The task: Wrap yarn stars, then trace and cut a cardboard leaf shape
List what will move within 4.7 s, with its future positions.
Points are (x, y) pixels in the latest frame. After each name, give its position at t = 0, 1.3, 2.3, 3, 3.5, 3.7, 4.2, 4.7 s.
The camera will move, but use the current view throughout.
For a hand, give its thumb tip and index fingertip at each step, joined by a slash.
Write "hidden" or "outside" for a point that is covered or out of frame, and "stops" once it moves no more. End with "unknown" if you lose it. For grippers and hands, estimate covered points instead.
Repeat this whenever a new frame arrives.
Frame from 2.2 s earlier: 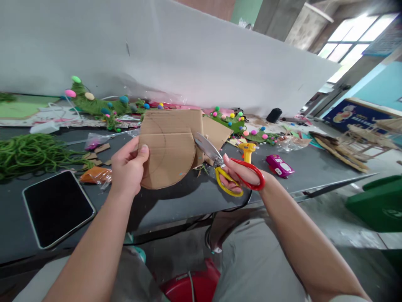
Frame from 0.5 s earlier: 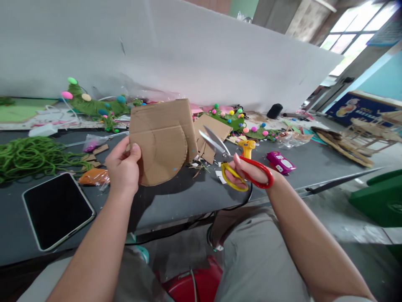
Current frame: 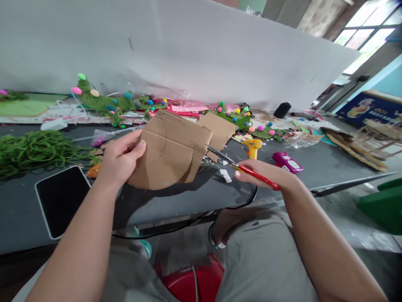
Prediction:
brown cardboard piece with traced curve: (168, 151) (164, 141) (180, 149) (174, 147) (164, 141) (168, 141) (182, 147) (183, 148)
scissors with red and yellow handles: (236, 166) (247, 151) (236, 137) (231, 107) (231, 142) (222, 154) stops
left hand: (150, 143)/(148, 129) (142, 140)/(139, 128) (164, 150)/(157, 139) (157, 145)/(150, 137) (148, 139)/(139, 132) (151, 141)/(144, 133) (165, 144)/(161, 136) (166, 145)/(161, 137)
right hand: (231, 179)/(247, 179) (232, 158)/(243, 168) (223, 145)/(231, 147) (219, 117)/(229, 125) (221, 150)/(232, 157) (215, 161)/(226, 167) (210, 156)/(219, 168) (209, 157)/(224, 170)

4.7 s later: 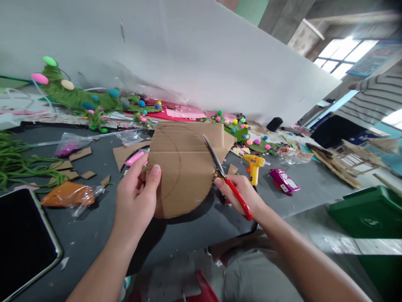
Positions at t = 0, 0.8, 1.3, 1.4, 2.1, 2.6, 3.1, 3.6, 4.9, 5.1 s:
brown cardboard piece with traced curve: (183, 169) (186, 170) (185, 172) (185, 171) (185, 171) (188, 175) (187, 174) (187, 176) (179, 173) (180, 174)
left hand: (163, 166)/(156, 153) (166, 168)/(161, 151) (165, 168)/(158, 151) (165, 167)/(159, 150) (163, 169)/(156, 151) (170, 171)/(166, 156) (168, 171)/(162, 155) (168, 172)/(161, 156) (162, 167)/(158, 150) (162, 168)/(157, 151)
right hand: (213, 180)/(229, 194) (218, 180)/(229, 194) (213, 182)/(232, 193) (214, 183)/(232, 194) (212, 182)/(230, 194) (219, 176)/(225, 192) (217, 177)/(225, 193) (216, 176)/(228, 196) (218, 183)/(221, 195) (216, 180)/(224, 197)

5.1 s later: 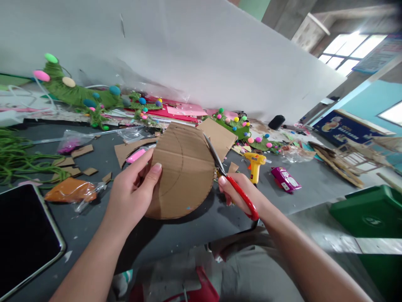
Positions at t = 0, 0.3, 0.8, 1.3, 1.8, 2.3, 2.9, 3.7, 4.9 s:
brown cardboard piece with traced curve: (180, 171) (180, 172) (180, 176) (180, 178) (182, 182) (180, 183) (180, 187) (179, 193) (177, 199)
scissors with red and yellow handles: (225, 174) (225, 175) (226, 175) (225, 176) (226, 177) (226, 178) (228, 179) (229, 180) (229, 182)
left hand: (162, 165)/(158, 148) (162, 165)/(157, 149) (161, 167)/(157, 150) (162, 169)/(158, 152) (166, 171)/(162, 155) (165, 171)/(161, 155) (167, 175)/(167, 158) (168, 176)/(168, 161) (169, 178)/(169, 164)
right hand: (217, 177)/(225, 194) (215, 178)/(229, 195) (215, 184)/(230, 194) (213, 182)/(234, 194) (218, 184)/(230, 196) (217, 187)/(235, 196) (217, 186)/(238, 194) (219, 192)/(240, 195) (220, 194)/(243, 194)

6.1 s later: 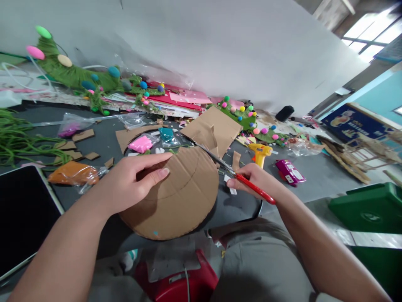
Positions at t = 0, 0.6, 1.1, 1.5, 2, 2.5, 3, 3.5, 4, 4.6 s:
brown cardboard piece with traced curve: (175, 193) (181, 191) (195, 143) (184, 132) (169, 112) (137, 85) (161, 104) stops
scissors with red and yellow handles: (234, 174) (229, 160) (251, 146) (236, 152) (226, 156) (219, 177) (215, 176) (215, 177) stops
left hand: (170, 169)/(174, 157) (178, 166)/(178, 154) (183, 156)/(177, 149) (188, 153)/(165, 129) (185, 142)/(164, 129) (127, 109)/(108, 88) (146, 116)/(129, 87) stops
right hand: (224, 187)/(250, 186) (212, 174)/(229, 185) (228, 148)/(228, 158) (213, 156)/(215, 171) (207, 157)/(210, 170) (210, 191)/(220, 198) (206, 188)/(218, 196) (206, 191)/(218, 197) (205, 192)/(219, 198) (202, 192)/(225, 196)

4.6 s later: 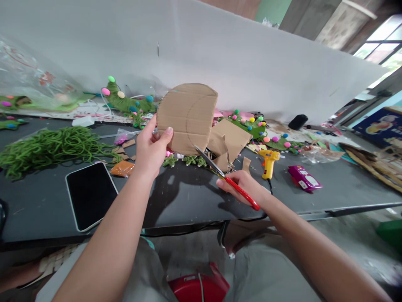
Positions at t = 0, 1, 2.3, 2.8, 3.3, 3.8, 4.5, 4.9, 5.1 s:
brown cardboard piece with traced curve: (187, 119) (194, 118) (197, 120) (190, 121) (187, 118) (186, 119) (183, 122) (191, 127) (191, 125)
left hand: (176, 128)/(167, 110) (182, 130)/(173, 112) (188, 135)/(179, 120) (176, 131)/(171, 125) (173, 129)/(168, 128) (173, 131)/(168, 131) (175, 133)/(169, 136) (181, 138)/(176, 139) (182, 140)/(176, 139)
right hand: (215, 186)/(234, 191) (215, 181)/(236, 189) (218, 173)/(223, 195) (215, 177)/(221, 196) (207, 183)/(226, 196) (210, 181)/(221, 196) (217, 177)/(226, 200) (216, 174)/(225, 198) (214, 174)/(224, 196)

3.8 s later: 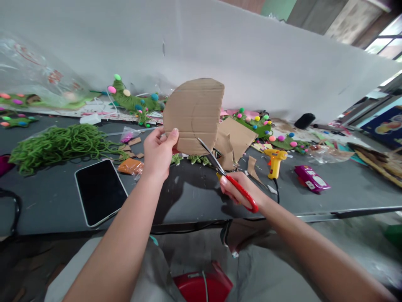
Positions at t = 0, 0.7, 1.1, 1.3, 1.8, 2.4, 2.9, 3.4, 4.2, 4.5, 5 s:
brown cardboard piece with traced curve: (193, 117) (190, 120) (198, 124) (198, 123) (197, 120) (191, 120) (194, 125) (180, 114) (192, 122) (193, 126) (167, 118)
scissors with red and yellow handles: (224, 174) (227, 174) (227, 172) (226, 172) (225, 174) (227, 172) (234, 173) (236, 171) (230, 174) (230, 174) (234, 173)
left hand: (180, 128)/(174, 128) (182, 131)/(176, 134) (188, 136)/(182, 137) (188, 137)/(182, 137) (188, 137)/(179, 137) (183, 136)/(176, 138) (188, 141)/(183, 139) (179, 135)/(171, 133) (184, 139)/(180, 139) (185, 142)/(182, 139) (165, 134)/(161, 134)
right hand: (217, 180)/(227, 194) (225, 175)/(233, 199) (223, 172)/(231, 196) (221, 172)/(230, 195) (218, 175)/(230, 196) (226, 174)/(230, 197) (232, 175)/(240, 196) (230, 177)/(240, 190) (227, 181)/(244, 193) (224, 183)/(243, 193) (228, 185)/(246, 187)

